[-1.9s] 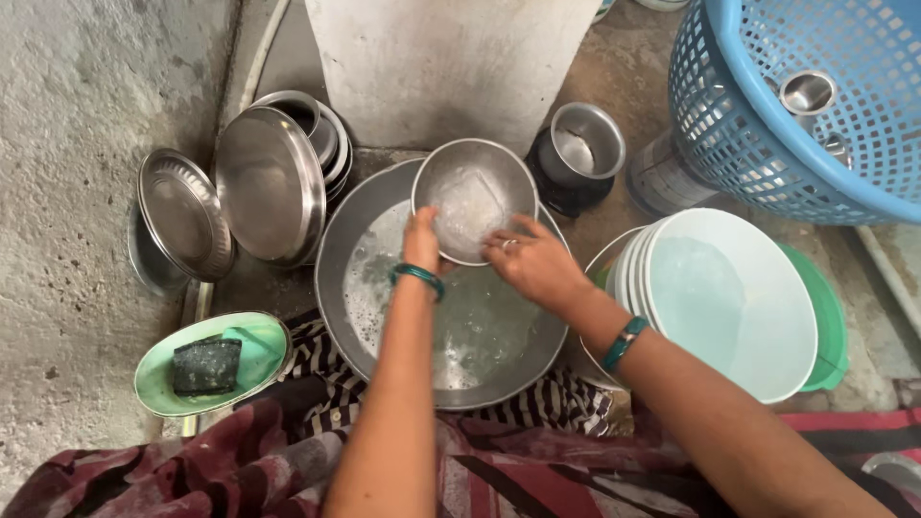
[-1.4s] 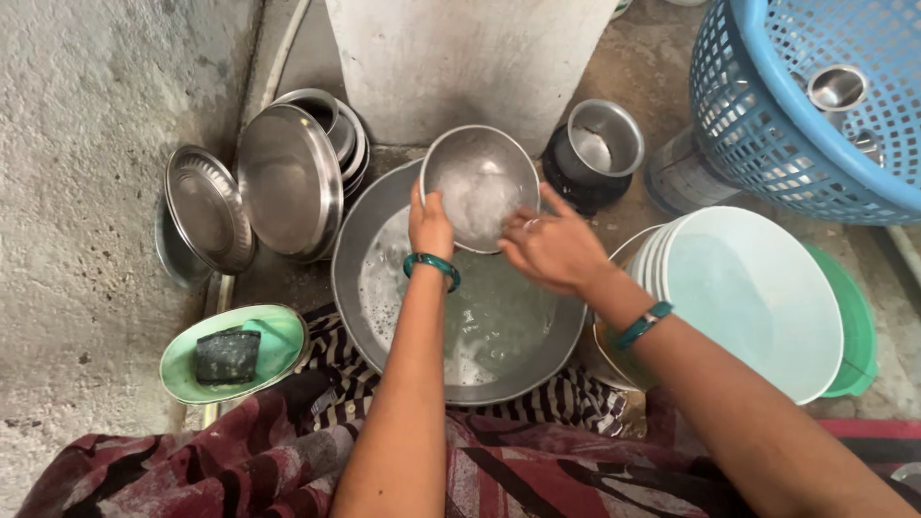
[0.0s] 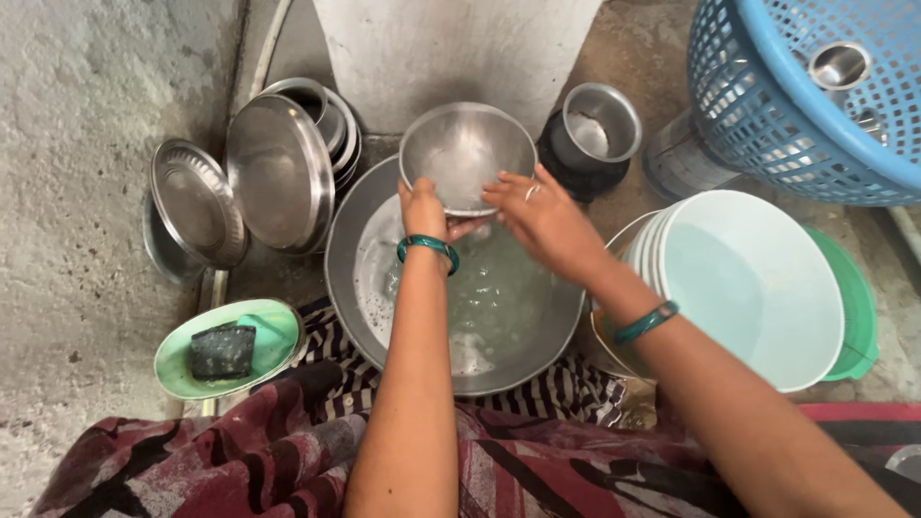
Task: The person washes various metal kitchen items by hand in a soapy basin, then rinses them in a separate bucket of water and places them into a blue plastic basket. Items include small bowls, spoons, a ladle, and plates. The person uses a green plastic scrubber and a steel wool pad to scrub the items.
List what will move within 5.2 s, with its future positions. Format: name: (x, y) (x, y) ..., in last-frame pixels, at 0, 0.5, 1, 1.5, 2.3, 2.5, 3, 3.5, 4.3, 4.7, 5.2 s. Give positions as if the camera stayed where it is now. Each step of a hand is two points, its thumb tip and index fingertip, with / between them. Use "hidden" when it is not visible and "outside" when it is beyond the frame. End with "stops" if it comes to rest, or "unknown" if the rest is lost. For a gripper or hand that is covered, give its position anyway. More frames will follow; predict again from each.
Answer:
steel bowl: (468, 158) (451, 156) (267, 127) (213, 172) (376, 139) (363, 126) (411, 158) (387, 155) (373, 180) (401, 184) (381, 186)
steel wool pad: hidden hidden hidden hidden hidden hidden hidden (632, 123) (451, 171) (478, 159) (431, 210)
left hand: (430, 180)/(422, 162) (430, 175)/(374, 125) (242, 194)/(189, 141) (168, 202)/(131, 171) (323, 174)/(330, 173) (321, 176)/(320, 168) (375, 209)/(367, 181) (392, 228)/(375, 187) (392, 245)/(376, 217) (415, 245)/(403, 220) (402, 242)/(399, 223)
right hand: (507, 222)/(489, 197) (490, 220)/(481, 207) (391, 264)/(380, 260) (338, 304)/(335, 299) (629, 517)/(614, 498) (570, 398)/(566, 373) (519, 381)/(513, 371) (678, 167)/(685, 137) (431, 213)/(469, 166) (478, 180)/(497, 163) (437, 226)/(447, 201)

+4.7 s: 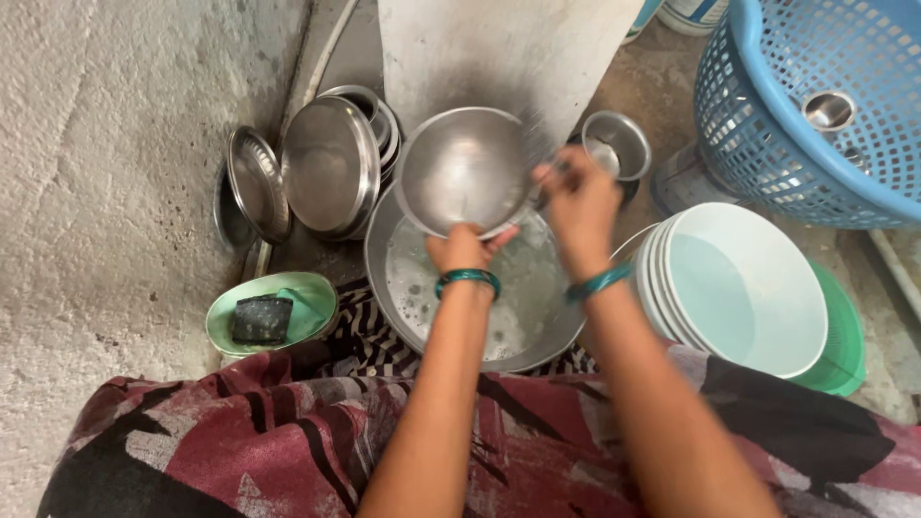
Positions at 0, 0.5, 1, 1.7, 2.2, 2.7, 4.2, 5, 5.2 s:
steel bowl: (465, 173) (444, 175) (437, 173) (449, 172) (451, 190) (408, 172) (474, 263) (426, 165) (385, 154)
steel wool pad: (535, 155) (490, 197) (453, 207) (502, 159) (520, 146) hidden (303, 301) stops
left hand: (473, 226)/(460, 207) (458, 225)/(454, 211) (447, 227)/(431, 207) (459, 230)/(454, 226) (450, 245)/(444, 229) (387, 222)/(362, 199) (440, 279)/(437, 270) (383, 208)/(373, 161) (360, 194)/(339, 172)
right hand: (536, 171)/(554, 158) (499, 208)/(510, 187) (482, 224)/(493, 203) (520, 183)/(533, 156) (526, 174)/(534, 163) (456, 264)/(447, 250) (498, 315)/(493, 294) (475, 300)/(460, 288) (469, 241)/(461, 221)

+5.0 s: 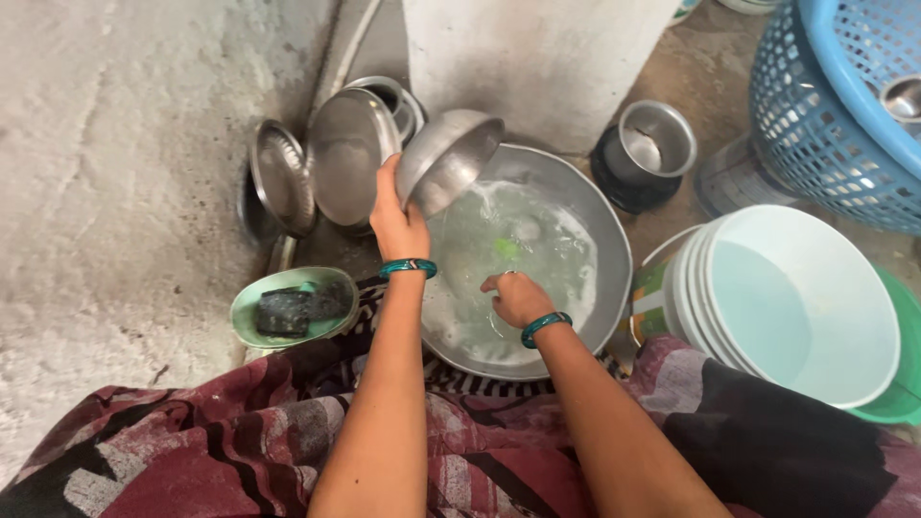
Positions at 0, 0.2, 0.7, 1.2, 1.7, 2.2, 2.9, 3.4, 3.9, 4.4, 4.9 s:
steel bowl: (450, 161) (409, 148) (608, 126) (746, 295) (715, 305) (833, 211) hidden hidden hidden hidden hidden
small green-tipped utensil: (505, 249) (505, 249) (505, 249) (505, 249) (505, 249) (505, 249) (505, 249) (505, 249) (492, 249) (480, 248) (531, 215)
left hand: (405, 205)/(395, 156) (383, 190)/(362, 167) (461, 156)/(498, 157) (491, 196)/(508, 205) (499, 207)/(512, 216) (536, 184)/(550, 192) (467, 191)/(481, 195) (474, 282)/(462, 265) (475, 292)/(470, 286) (465, 230)/(491, 240) (512, 193)/(530, 186)
right hand: (499, 300)/(484, 287) (494, 241)/(486, 220) (659, 134)/(649, 107) (730, 306)/(726, 296) (638, 331)/(631, 325) outside/(897, 160) (912, 110)/(882, 118) (516, 249)/(519, 207) (518, 303)/(520, 297) (483, 253)/(479, 263) (564, 219)/(555, 224)

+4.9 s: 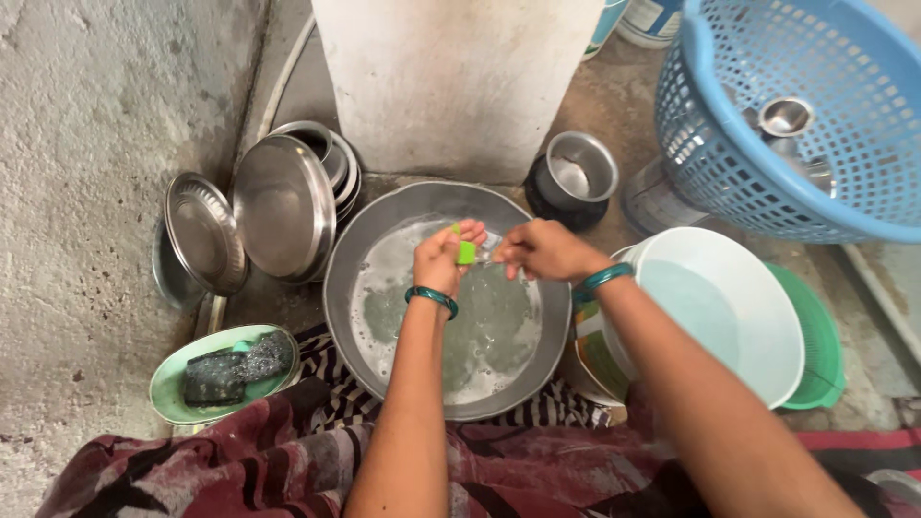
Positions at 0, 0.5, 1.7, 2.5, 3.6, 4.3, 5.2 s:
small green-tipped utensil: (475, 255) (681, 235) (784, 102) hidden hidden hidden hidden
wide steel serving spoon: hidden hidden hidden hidden (437, 340) (435, 337) (422, 282)
left hand: (455, 232)/(472, 223) (512, 257)/(511, 250) (457, 263)/(462, 263) (441, 339)/(414, 313) (439, 351)/(437, 350) (433, 325)/(432, 341) (376, 296)/(409, 310)
right hand: (507, 256)/(499, 261) (758, 258)/(715, 254) (821, 119)/(818, 110) (445, 351)/(474, 319) (453, 343)/(442, 324) (429, 332)/(425, 341) (397, 306)/(399, 273)

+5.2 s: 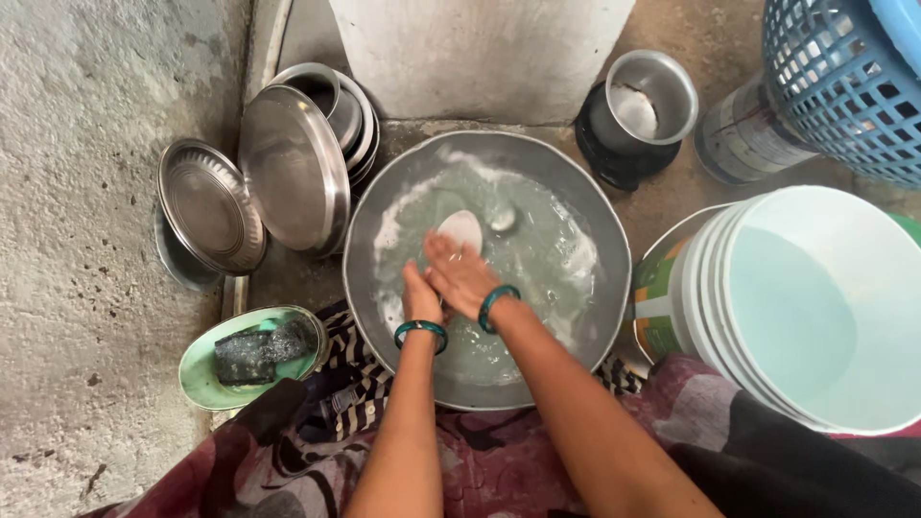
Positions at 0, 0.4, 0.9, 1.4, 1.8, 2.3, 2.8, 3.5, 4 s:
wide steel serving spoon: (456, 245) (434, 212) (432, 210) (476, 198) (543, 182) (770, 166) (716, 267) (683, 306) outside
left hand: (407, 261)/(444, 275) (401, 219)/(440, 268) (414, 246)/(415, 262) (463, 227)/(460, 231) (525, 208)/(514, 231) (604, 231)/(638, 205) (543, 247)/(550, 225) (543, 255)/(548, 239) (527, 237)/(532, 224)
right hand: (429, 275)/(430, 235) (512, 215)/(503, 228) (444, 217)/(419, 224) (463, 152)/(491, 100) (537, 141)/(549, 132) (862, 99)/(854, 86) (772, 247)/(759, 245) (712, 280)/(706, 281) outside

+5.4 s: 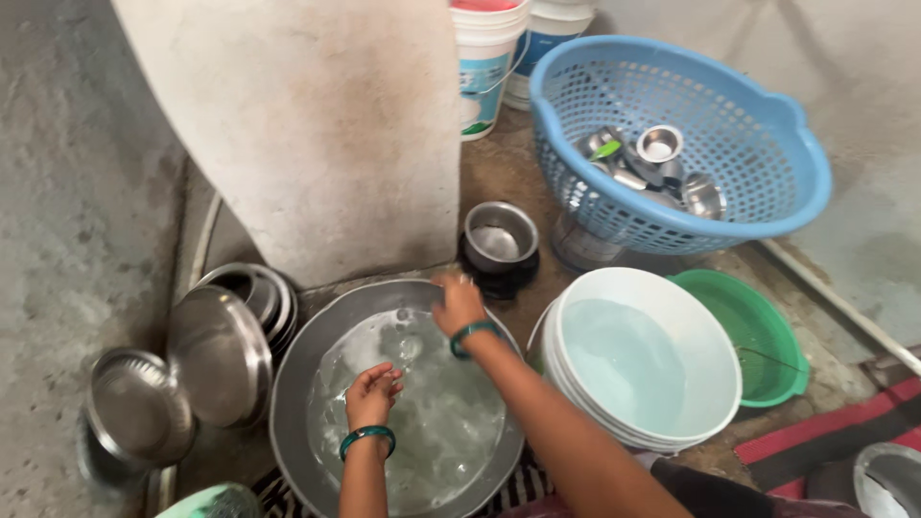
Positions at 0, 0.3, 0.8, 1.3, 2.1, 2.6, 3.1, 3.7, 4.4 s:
small steel spoon: hidden hidden hidden hidden (388, 450) (421, 352) (617, 309) (585, 331) hidden
left hand: (387, 378)/(391, 366) (371, 394)/(370, 382) (394, 439)/(368, 421) (409, 452)/(394, 441) (343, 403)/(364, 409) (411, 338)/(417, 330) (560, 343)/(561, 298) (551, 367)/(560, 294) (559, 362)/(571, 294)
right hand: (439, 304)/(434, 279) (460, 369)/(446, 350) (421, 484)/(411, 442) (464, 430)/(461, 428) (396, 464)/(397, 470) (430, 358)/(442, 363) (616, 308)/(611, 294) (586, 328)/(579, 324) (661, 203)/(652, 192)

